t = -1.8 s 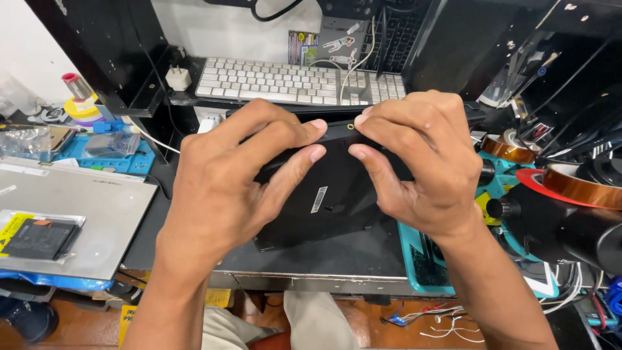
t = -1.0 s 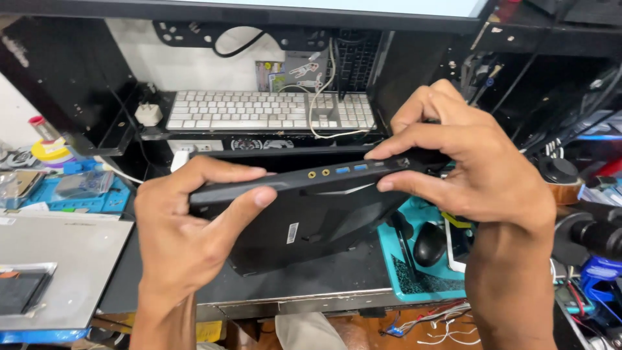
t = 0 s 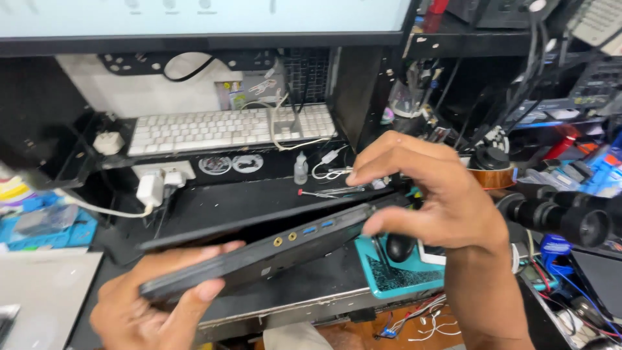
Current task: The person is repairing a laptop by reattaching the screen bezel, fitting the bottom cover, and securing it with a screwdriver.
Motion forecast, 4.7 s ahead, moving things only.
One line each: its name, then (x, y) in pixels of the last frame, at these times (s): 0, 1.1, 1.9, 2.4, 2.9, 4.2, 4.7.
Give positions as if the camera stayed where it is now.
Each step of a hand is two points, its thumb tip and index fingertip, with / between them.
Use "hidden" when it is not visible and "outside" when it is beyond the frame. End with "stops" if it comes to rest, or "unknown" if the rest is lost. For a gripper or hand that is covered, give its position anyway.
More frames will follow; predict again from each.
black laptop: (277, 248) (285, 220) (273, 269) (270, 268) (220, 273) (290, 248) (284, 244)
left hand: (220, 268)/(219, 252) (232, 274)/(214, 247) (283, 279)/(258, 274) (285, 281)/(259, 276) (152, 294)/(130, 280) (209, 310)/(195, 266) (288, 236)/(275, 214)
right hand: (362, 234)/(354, 184) (369, 204)/(392, 178) (333, 273)/(351, 237) (327, 265)/(335, 249) (285, 254)/(296, 240) (361, 259)/(375, 261) (352, 264)/(352, 259)

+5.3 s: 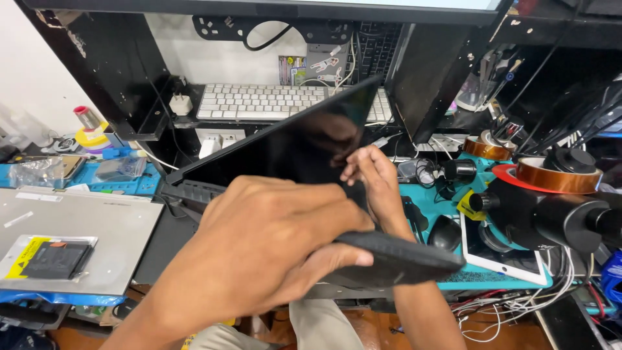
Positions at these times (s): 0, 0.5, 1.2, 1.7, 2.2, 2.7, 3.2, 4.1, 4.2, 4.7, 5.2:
black laptop: (326, 180) (324, 205) (297, 212) (279, 221) (275, 217) (274, 220) (265, 217) (288, 206) (291, 202) (338, 185) (337, 185)
left hand: (367, 251)/(347, 234) (352, 172)/(339, 151) (259, 144)/(249, 147) (209, 139)/(222, 127) (212, 179)/(225, 167) (220, 179)/(224, 173) (210, 182)/(199, 152) (227, 210)/(229, 199) (227, 210)/(229, 199) (256, 233)/(239, 214) (253, 233)/(240, 220)
right hand: (360, 152)/(350, 162) (383, 179)/(389, 162) (297, 159)/(326, 148) (246, 146)/(267, 137) (234, 144)/(262, 134) (200, 142)/(244, 134) (236, 144)/(256, 131) (281, 156)/(310, 141) (282, 155)/(307, 134) (348, 246)/(368, 224) (358, 242)/(372, 227)

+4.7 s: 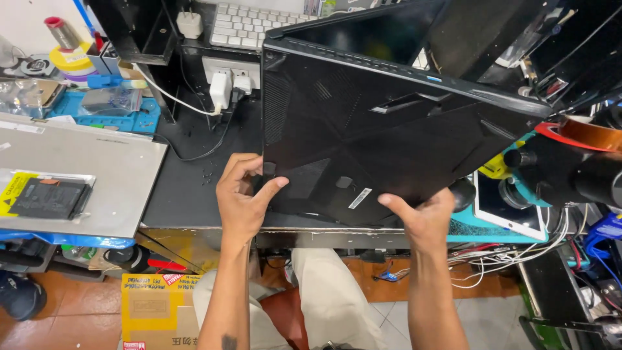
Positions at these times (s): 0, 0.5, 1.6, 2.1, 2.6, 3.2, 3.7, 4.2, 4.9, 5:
black laptop: (379, 131) (378, 131) (380, 130) (384, 125) (399, 142) (393, 194) (321, 277) (337, 215) (342, 198) (342, 198)
left hand: (286, 178)/(267, 157) (282, 178)/(267, 164) (277, 188)/(264, 178) (267, 165)/(264, 159) (286, 184)/(266, 150) (305, 208)/(272, 180) (187, 273)/(243, 220) (375, 150)/(334, 155) (368, 154)/(341, 149) (369, 150)/(341, 148)
right hand: (381, 196)/(404, 175) (390, 192)/(406, 178) (371, 208)/(377, 202) (409, 183)/(411, 175) (395, 207)/(420, 206) (421, 251)/(481, 227) (364, 247)/(370, 232) (319, 282)/(321, 262) (328, 249)/(343, 230) (330, 244)/(338, 225)

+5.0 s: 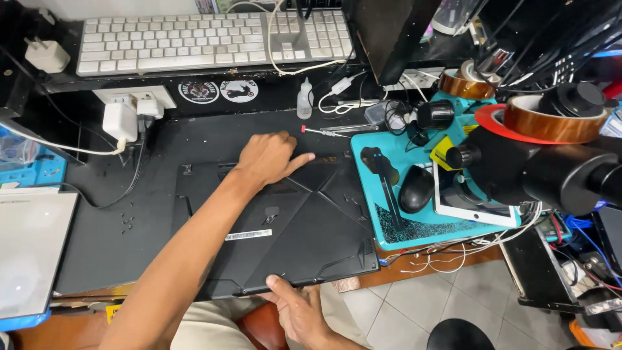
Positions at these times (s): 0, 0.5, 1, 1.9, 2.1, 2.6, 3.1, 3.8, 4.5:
black laptop: (277, 224) (254, 205) stops
red-capped precision screwdriver: (318, 131) hidden hidden (271, 175) (264, 168) (329, 211) (392, 253) (368, 230) (339, 211)
left hand: (311, 156)/(282, 156) (291, 130)/(304, 118) (275, 218)/(274, 219) (221, 178)/(219, 157) (221, 178)/(219, 158) (213, 269)/(193, 228) (217, 287)/(190, 252) (116, 226)/(119, 220) (148, 221)/(152, 239)
right hand: (271, 276)/(282, 249) (271, 282)/(260, 288) (291, 220)/(283, 210) (274, 175)/(253, 158) (267, 168)/(250, 156) (357, 186)/(345, 166) (368, 262)/(380, 214) (353, 243)/(360, 220) (331, 220)/(333, 208)

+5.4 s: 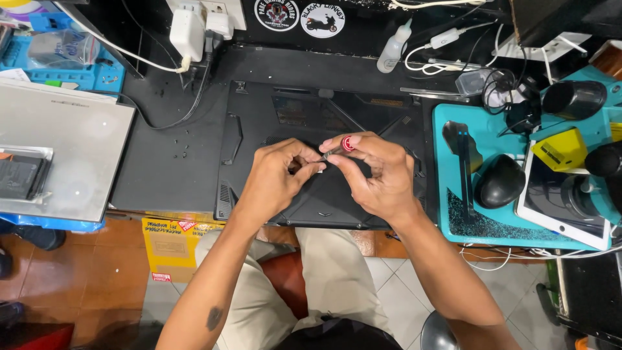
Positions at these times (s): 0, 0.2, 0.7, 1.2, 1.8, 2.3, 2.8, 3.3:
red-capped precision screwdriver: (339, 148) (331, 151) (330, 139) (326, 139) (327, 138) (324, 139) (320, 144) (326, 142)
left hand: (319, 167)/(319, 160) (318, 167)/(316, 162) (298, 165)/(312, 141) (287, 164)/(301, 145) (292, 169)/(304, 154) (301, 171)/(312, 161) stops
right hand: (332, 157)/(351, 138) (326, 157)/(339, 139) (325, 147)/(336, 125) (325, 148)/(330, 128) (316, 148)/(332, 128) (314, 151)/(329, 130) (310, 150)/(328, 131) (310, 152)/(333, 132)

